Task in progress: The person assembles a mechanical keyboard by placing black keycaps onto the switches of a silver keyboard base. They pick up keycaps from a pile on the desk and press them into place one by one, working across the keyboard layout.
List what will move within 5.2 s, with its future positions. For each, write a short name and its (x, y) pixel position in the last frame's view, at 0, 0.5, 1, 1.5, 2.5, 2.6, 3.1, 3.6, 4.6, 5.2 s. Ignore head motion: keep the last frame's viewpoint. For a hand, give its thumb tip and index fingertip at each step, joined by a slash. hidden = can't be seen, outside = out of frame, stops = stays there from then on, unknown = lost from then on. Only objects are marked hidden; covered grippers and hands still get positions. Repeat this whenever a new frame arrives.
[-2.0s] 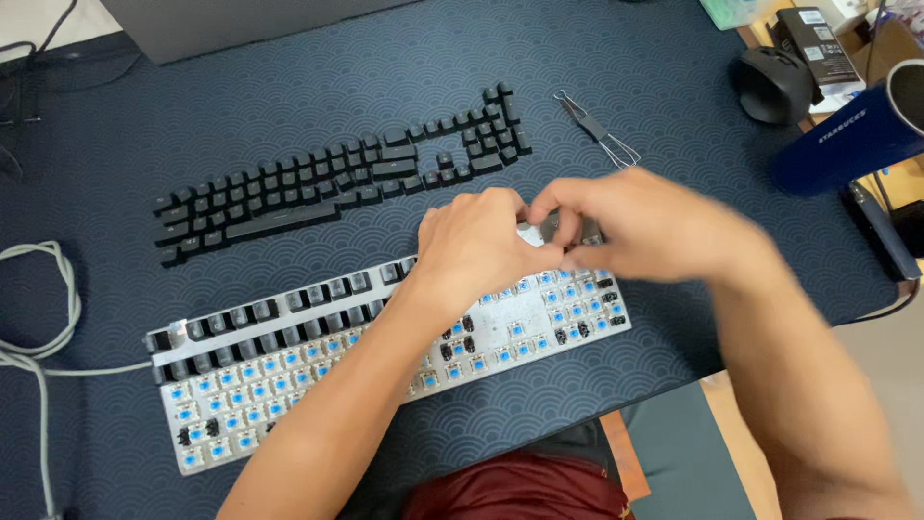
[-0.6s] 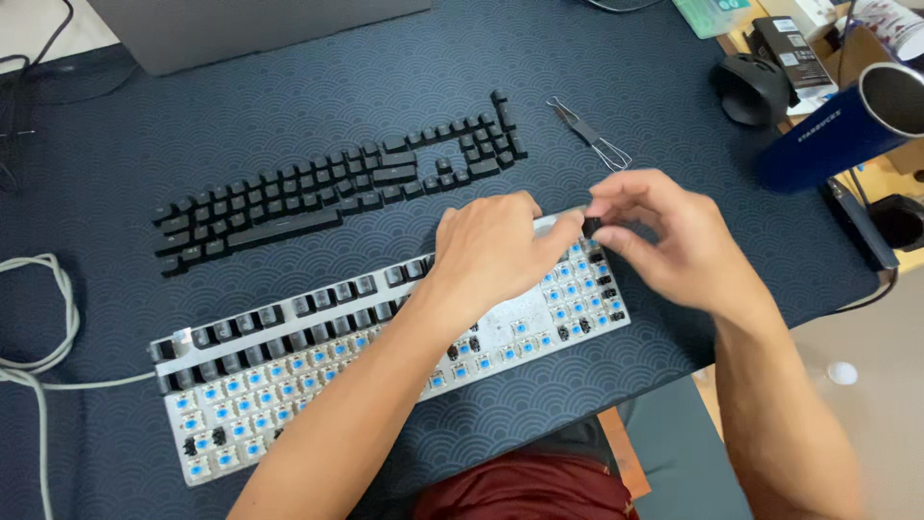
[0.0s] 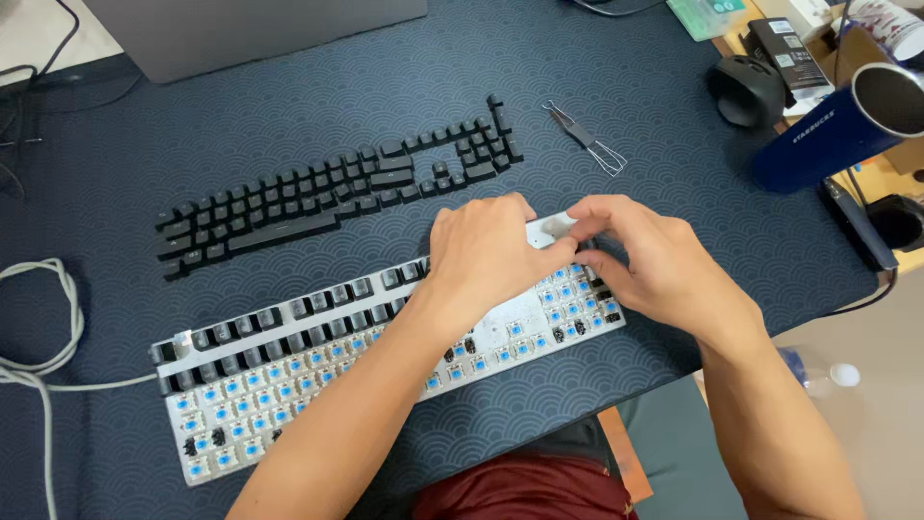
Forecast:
small black keycap: (494, 101) (494, 101) hidden hidden (591, 246) stops
long black keycap: (501, 120) (501, 120) (501, 120) (501, 120) (501, 120) (501, 120) (501, 120) (501, 120) (548, 97) (612, 274)
left hand: (570, 242)/(529, 224) (571, 251)/(527, 234) (537, 354)/(520, 299) (536, 357)/(520, 304) (542, 359)/(526, 305) (543, 358)/(528, 307) (543, 358)/(530, 306) (539, 359)/(532, 326) stops
right hand: (585, 255)/(575, 216) (581, 255)/(555, 230) (482, 102)/(500, 77) (569, 152)/(564, 134) (618, 250)/(580, 238) (610, 248)/(580, 236) (592, 245)/(613, 259) (533, 121)/(536, 113) (555, 105)/(532, 89) (618, 276)/(612, 258)

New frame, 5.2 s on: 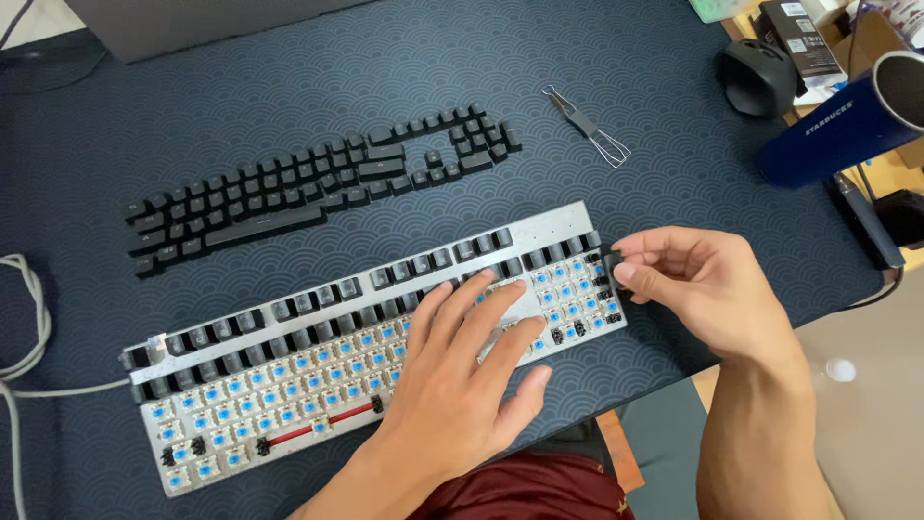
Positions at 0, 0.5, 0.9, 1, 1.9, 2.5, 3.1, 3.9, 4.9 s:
long black keycap: (511, 136) (511, 136) (511, 136) (511, 136) (511, 136) (596, 134) (626, 316) (625, 303) (621, 302)
left hand: (542, 364)/(537, 331) (589, 342)/(600, 287) (600, 346)/(606, 277) (602, 353)/(601, 279) (615, 377)/(618, 345) (617, 369)/(622, 343) (588, 341)/(623, 303) (593, 349)/(622, 311) (591, 344)/(616, 309)
right hand: (621, 272)/(615, 253) (605, 267)/(602, 262) (600, 265)/(606, 270) (598, 269)/(607, 276) (532, 166)/(518, 112) (593, 163)/(589, 124) (632, 333)/(626, 297) (625, 330)/(635, 322) (620, 327)/(628, 318)

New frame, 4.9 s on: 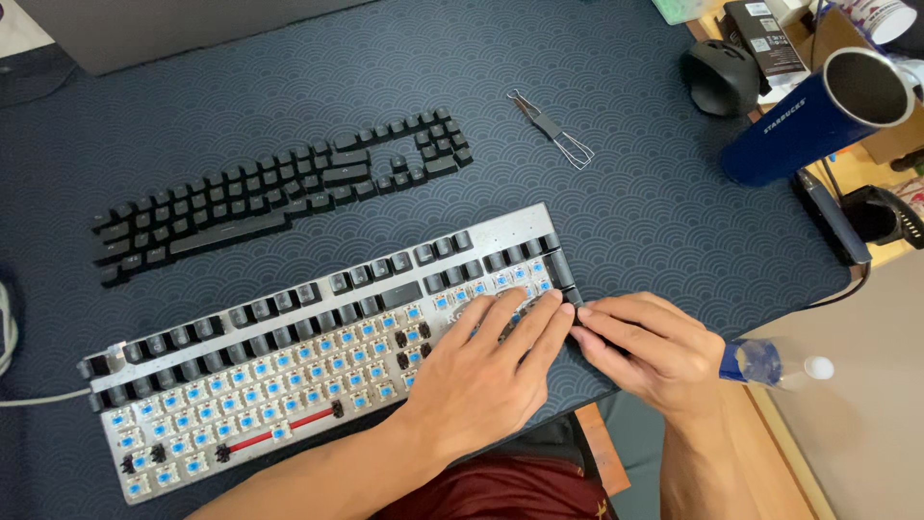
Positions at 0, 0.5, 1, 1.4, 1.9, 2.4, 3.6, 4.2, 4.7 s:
small black keycap: (463, 156) (463, 156) (463, 156) (463, 156) (474, 170) (554, 319) stops
left hand: (544, 346)/(567, 311) (545, 347)/(570, 299) (536, 337)/(564, 302) (533, 341)/(551, 307) (542, 326)/(543, 310) (518, 340)/(522, 326) stops
right hand: (575, 328)/(582, 320) (576, 328)/(578, 321) (584, 327)/(582, 328) (497, 181)/(478, 164) (483, 180)/(485, 176) (568, 332)/(566, 329) (546, 317)/(548, 302) (473, 158)/(469, 146) (470, 162)/(478, 155)

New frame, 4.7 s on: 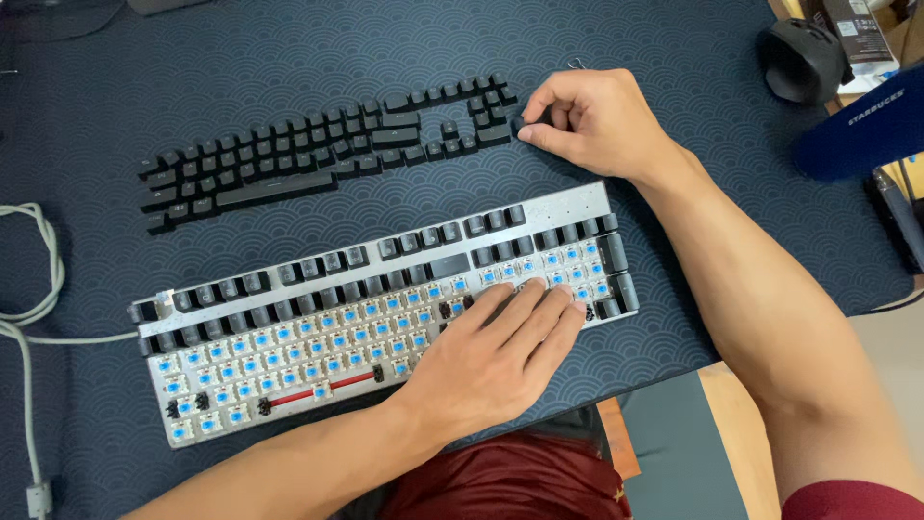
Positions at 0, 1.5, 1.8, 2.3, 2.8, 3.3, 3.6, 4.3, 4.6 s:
small black keycap: (518, 124) (602, 288) stops
small black keycap: (507, 95) (507, 95) (507, 95) (507, 95) (512, 98) (601, 257) (600, 270) stops
left hand: (572, 326)/(571, 311) (572, 326)/(578, 306) (567, 331)/(576, 308) (573, 324)/(572, 309) (573, 324)/(572, 309) (572, 324)/(572, 309) (573, 327)/(580, 310) (571, 308)/(584, 283) (570, 326)/(589, 283)
right hand: (522, 133)/(532, 125) (601, 318)/(609, 292) (598, 306)/(607, 292) (520, 112)/(522, 74) (513, 107)/(528, 73) (600, 264)/(605, 249) (613, 277)/(606, 271) (610, 315)/(600, 274) (623, 281)/(604, 272)

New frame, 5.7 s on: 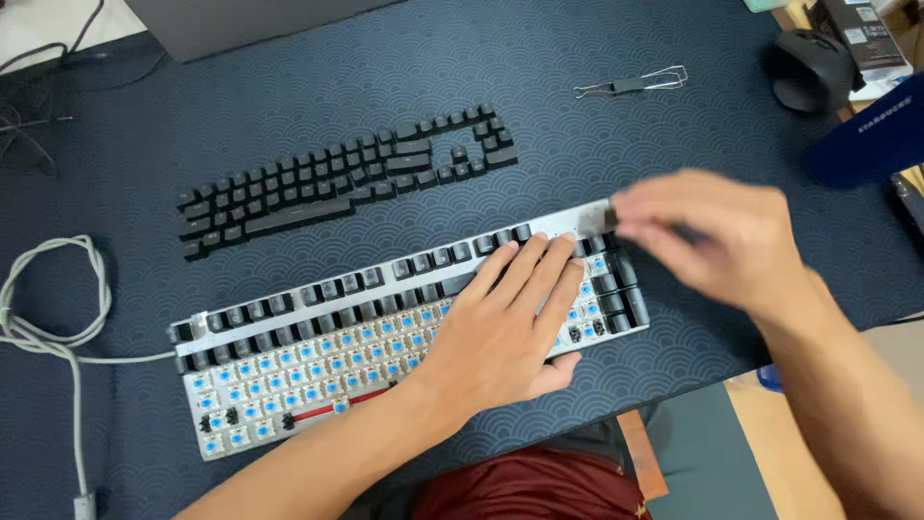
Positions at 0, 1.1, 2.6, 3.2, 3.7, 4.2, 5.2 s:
small black keycap: (612, 218) (601, 264) stops
small black keycap: (487, 108) (487, 108) (495, 107) (513, 99) (577, 234) (583, 266) hidden
small black keycap: (495, 123) (495, 123) (495, 123) (495, 123) (495, 123) (495, 123) (587, 276)
left hand: (571, 354)/(575, 265) (575, 353)/(574, 267) (566, 351)/(572, 267) (564, 353)/(572, 269) (567, 352)/(559, 279) (560, 353)/(580, 278) (556, 364)/(542, 265)
right hand: (623, 233)/(621, 222) (612, 298)/(607, 266) (496, 93)/(494, 94) (520, 104)/(509, 89) (589, 243)/(582, 223) (624, 277)/(587, 258) (595, 273)/(582, 266)

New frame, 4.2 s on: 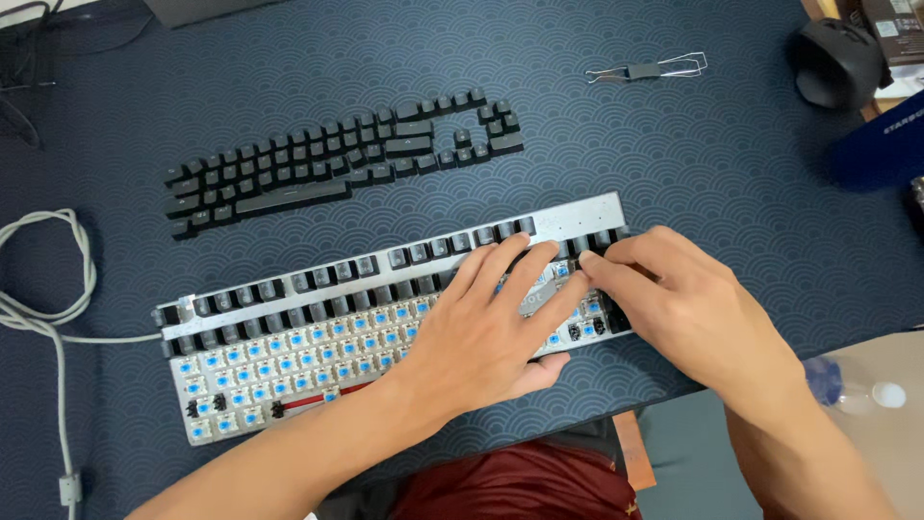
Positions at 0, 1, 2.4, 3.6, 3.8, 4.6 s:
small black keycap: (502, 107) (588, 275) (588, 284) stops
small black keycap: (510, 121) (510, 121) (556, 123) (594, 301) (592, 305) hidden
small black keycap: (495, 127) (495, 127) (495, 127) (495, 127) (495, 127) (526, 123)
left hand: (556, 352)/(581, 278) (552, 362)/(542, 263) (548, 359)/(568, 289) (554, 362)/(571, 260) (550, 360)/(569, 258) (551, 358)/(546, 262)
right hand: (626, 277)/(589, 256) (597, 273)/(584, 265) (563, 125)/(558, 112) (619, 289)/(596, 293) (588, 325)/(596, 295) (533, 123)/(530, 114)

